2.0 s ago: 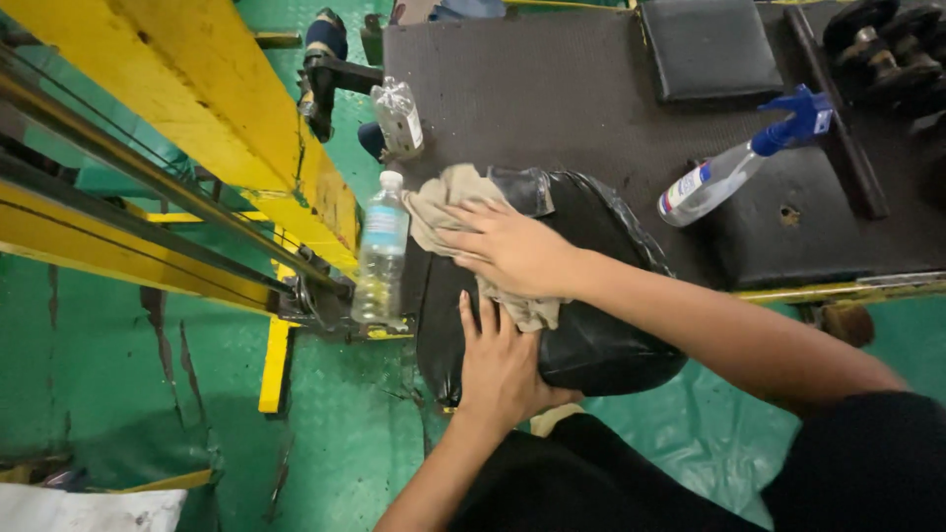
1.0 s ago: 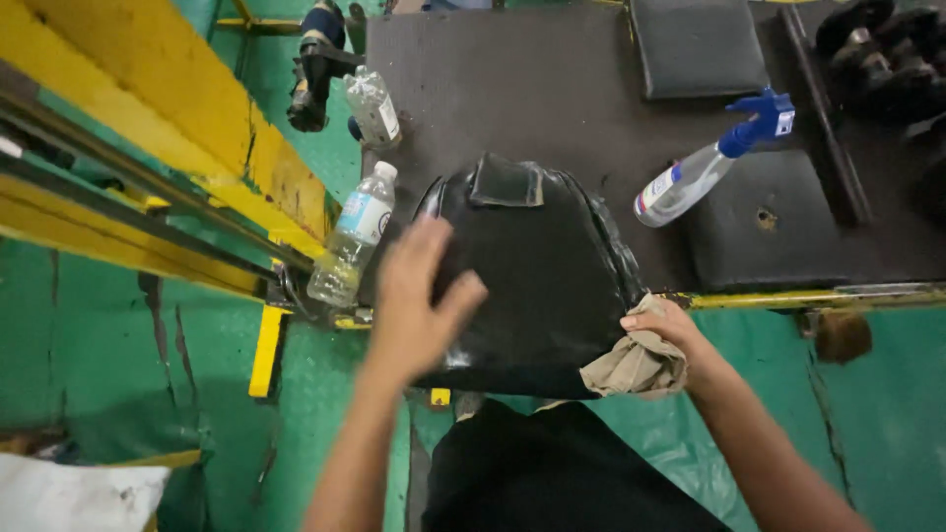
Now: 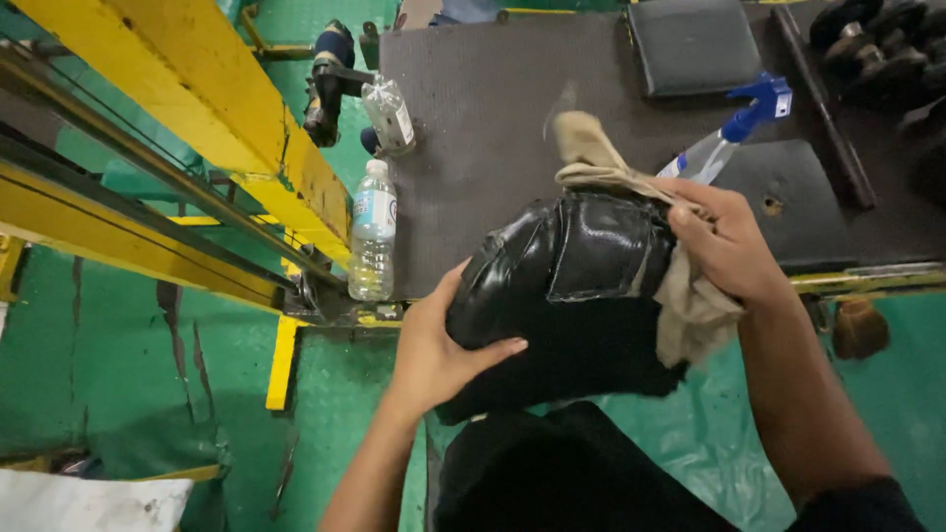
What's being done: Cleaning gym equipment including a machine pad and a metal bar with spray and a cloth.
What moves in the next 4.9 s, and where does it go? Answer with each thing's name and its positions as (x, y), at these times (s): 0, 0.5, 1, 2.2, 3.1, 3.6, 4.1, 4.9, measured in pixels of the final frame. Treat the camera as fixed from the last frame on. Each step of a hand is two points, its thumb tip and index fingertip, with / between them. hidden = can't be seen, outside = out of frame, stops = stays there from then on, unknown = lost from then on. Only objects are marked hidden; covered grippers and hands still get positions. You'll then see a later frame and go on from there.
black tapered seat pad: (562, 303) (540, 379) (643, 301) (552, 294) (580, 282) (577, 277) (593, 269) (558, 265)
beige cloth: (658, 236) (573, 342) (818, 244) (540, 206) (508, 224) (535, 208) (530, 254) (539, 163)
left hand: (521, 346)/(472, 258) (539, 401)/(532, 345) (558, 413)/(556, 311) (554, 389)/(531, 307) (554, 379)/(500, 302) (546, 300)/(548, 266) (472, 366)/(470, 325) (562, 170)/(547, 125)
right hand: (670, 210)/(642, 189) (575, 405)/(539, 285) (855, 278)/(881, 244) (497, 166)/(499, 149) (511, 243)/(496, 190) (560, 209)/(558, 165) (595, 208)/(605, 165) (601, 260)/(617, 203)

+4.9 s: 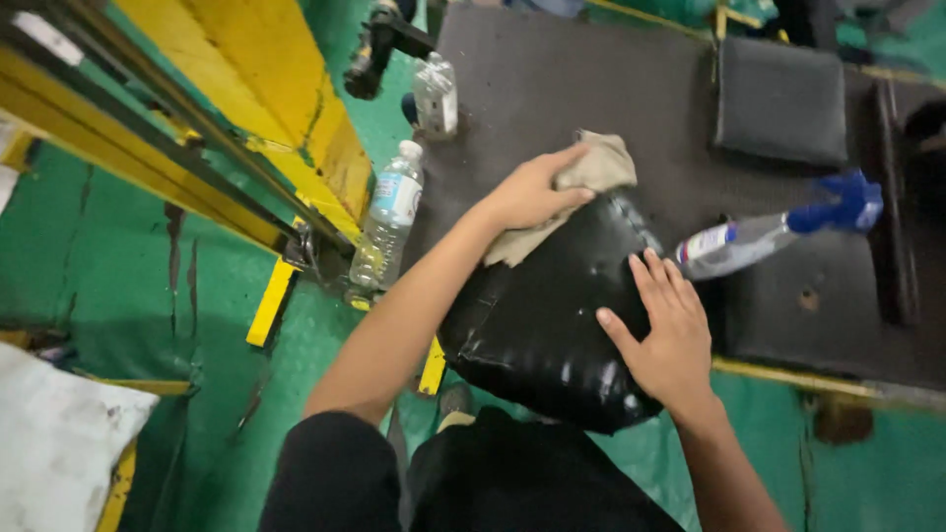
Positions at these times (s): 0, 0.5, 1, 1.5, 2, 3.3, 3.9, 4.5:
beige cloth: (569, 189) (462, 281) (588, 194) (450, 277) (516, 304) (509, 293) (488, 233) (522, 300)
left hand: (590, 204)/(588, 150) (479, 366)/(478, 307) (620, 224)/(627, 179) (462, 278)/(459, 248) (567, 363)/(549, 329) (548, 351)/(534, 314) (507, 228)/(509, 205) (583, 355)/(565, 311)
right hand: (604, 313)/(637, 259) (600, 309)/(627, 258) (597, 313)/(624, 264) (600, 301)/(620, 261) (608, 313)/(615, 261) (622, 298)/(624, 266) stops

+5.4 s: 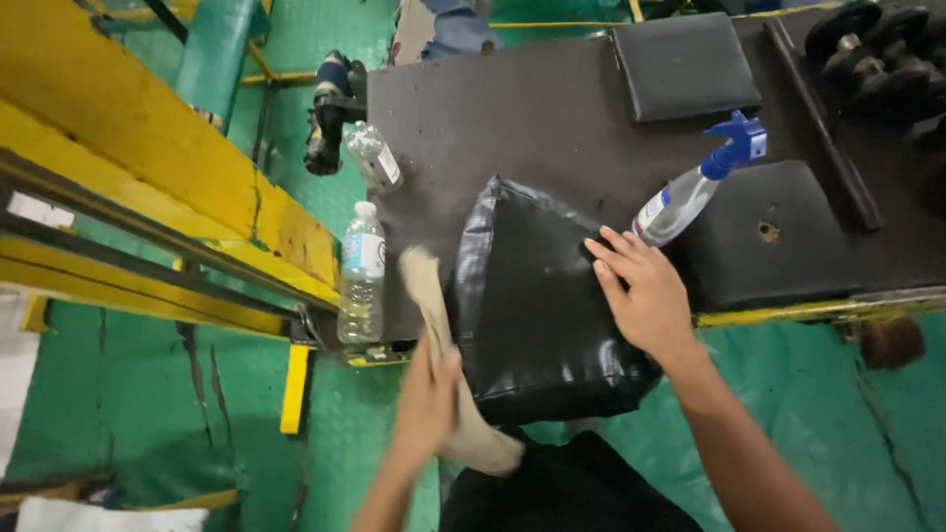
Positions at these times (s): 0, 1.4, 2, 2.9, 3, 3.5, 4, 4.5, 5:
black tapered seat pad: (547, 307) (527, 280) (539, 293) (540, 300) (540, 295) (553, 298) (508, 370) (506, 427) (524, 345)
beige cloth: (448, 362) (550, 310) (552, 328) (576, 356) (594, 363) (751, 320) (613, 383) (532, 361) (657, 378)
left hand: (454, 354)/(433, 321) (630, 374)/(610, 310) (473, 313)/(425, 276) (470, 293)/(441, 268) (476, 290)/(452, 257) (506, 321)/(467, 248) (461, 435)/(433, 367) (499, 484)/(482, 386) (464, 441)/(411, 386)
right hand: (600, 266)/(590, 242) (621, 268)/(622, 240) (521, 361)/(571, 270) (564, 370)/(556, 326) (603, 343)/(613, 298) (799, 347)/(798, 323) (597, 295)/(576, 295) (555, 421)/(543, 341) (710, 297)/(683, 267)

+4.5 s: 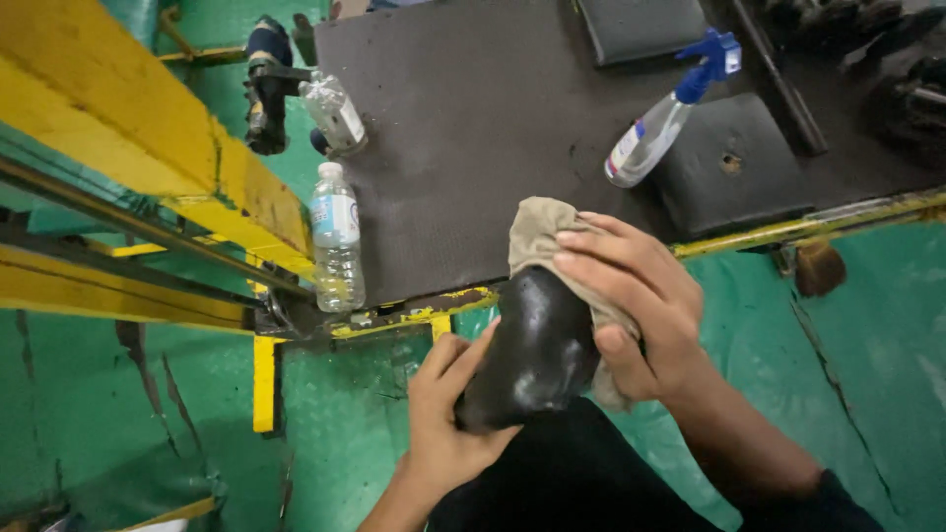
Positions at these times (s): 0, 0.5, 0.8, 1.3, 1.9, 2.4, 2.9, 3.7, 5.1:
black tapered seat pad: (532, 347) (526, 285) (573, 293) (506, 272) (539, 273) (533, 281) (527, 261) (518, 240) (527, 306)
beige cloth: (562, 266) (649, 310) (734, 135) (590, 241) (462, 255) (494, 208) (677, 294) (597, 309) (494, 338)
left hand: (522, 414)/(497, 320) (483, 376)/(423, 330) (527, 379)/(539, 367) (538, 357)/(540, 318) (524, 356)/(538, 328) (521, 352)/(536, 327) (557, 385)/(541, 299) (564, 330)/(561, 275) (508, 404)/(425, 355)
right hand: (596, 314)/(568, 249) (693, 225)/(664, 201) (777, 160)/(745, 168) (600, 252)/(602, 163) (409, 255)/(417, 196) (500, 166)/(504, 154) (706, 277)/(665, 210) (615, 301)/(591, 274) (513, 390)/(482, 323)

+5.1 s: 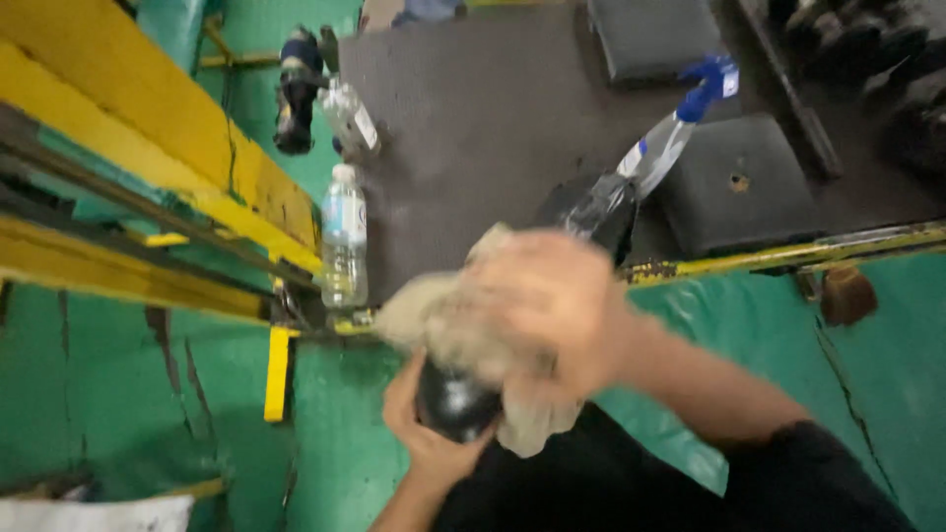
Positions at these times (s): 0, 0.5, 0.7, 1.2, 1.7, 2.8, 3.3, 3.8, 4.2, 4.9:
black tapered seat pad: (525, 310) (493, 297) (508, 293) (506, 271) (517, 272) (487, 361) (519, 343) (502, 288) (480, 267) (504, 250)
beige cloth: (480, 332) (597, 216) (564, 259) (567, 284) (530, 323) (540, 309) (620, 291) (556, 203) (588, 188) (591, 251)
left hand: (501, 406)/(422, 350) (416, 340)/(398, 323) (456, 339)/(418, 328) (422, 306)/(418, 302) (404, 286)/(411, 277) (458, 420)/(389, 376) (427, 405)/(392, 367) (427, 364)/(411, 346) (412, 345)/(431, 388) (514, 319)/(441, 224)
right hand: (495, 384)/(470, 317) (629, 174)/(632, 175) (530, 216)/(532, 175) (608, 250)/(592, 230) (564, 345)/(545, 293) (548, 267)/(544, 225) (626, 258)/(604, 201) (575, 147)/(582, 125) (612, 134)/(612, 42) (581, 203)/(581, 182)

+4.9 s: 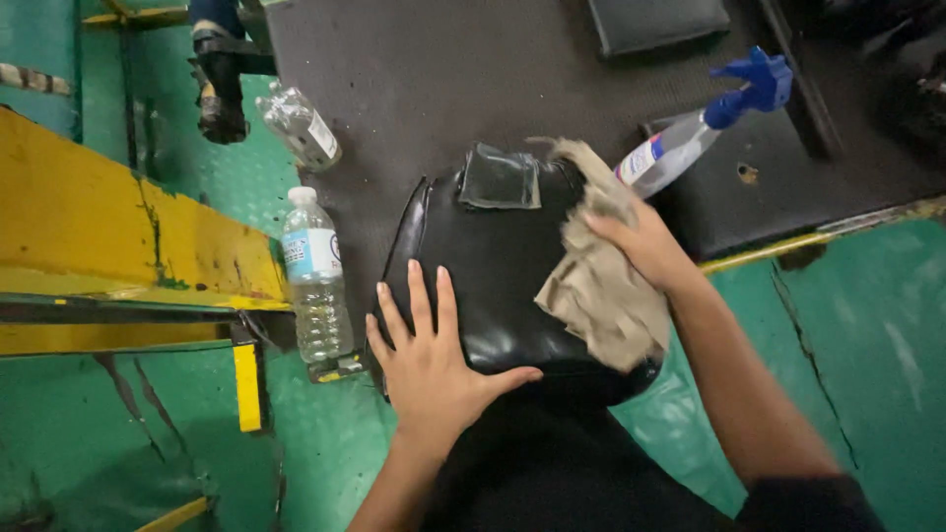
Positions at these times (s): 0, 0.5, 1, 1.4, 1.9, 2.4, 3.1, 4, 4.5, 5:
black tapered seat pad: (510, 281) (517, 267) (496, 253) (472, 249) (473, 249) (496, 258) (521, 254) (471, 115) (461, 74) (412, 18)
beige cloth: (603, 266) (655, 361) (546, 353) (512, 298) (493, 257) (566, 214) (666, 350) (545, 266) (529, 210) (529, 210)
left hand: (537, 369)/(438, 268) (544, 378)/(434, 282) (384, 347)/(436, 297) (439, 337)/(447, 314) (443, 338)/(437, 311) (436, 328)/(435, 304) (468, 338)/(457, 316) (437, 121)/(362, 72) (450, 200)/(441, 114) (386, 120)/(370, 40)
right hand: (590, 215)/(583, 185) (658, 345)/(652, 306) (592, 388)/(556, 368) (516, 313)/(509, 230) (486, 261)/(471, 193) (546, 186)/(557, 123) (645, 313)/(624, 289) (548, 245)/(542, 228) (577, 149)/(594, 135) (510, 71)/(535, 59)

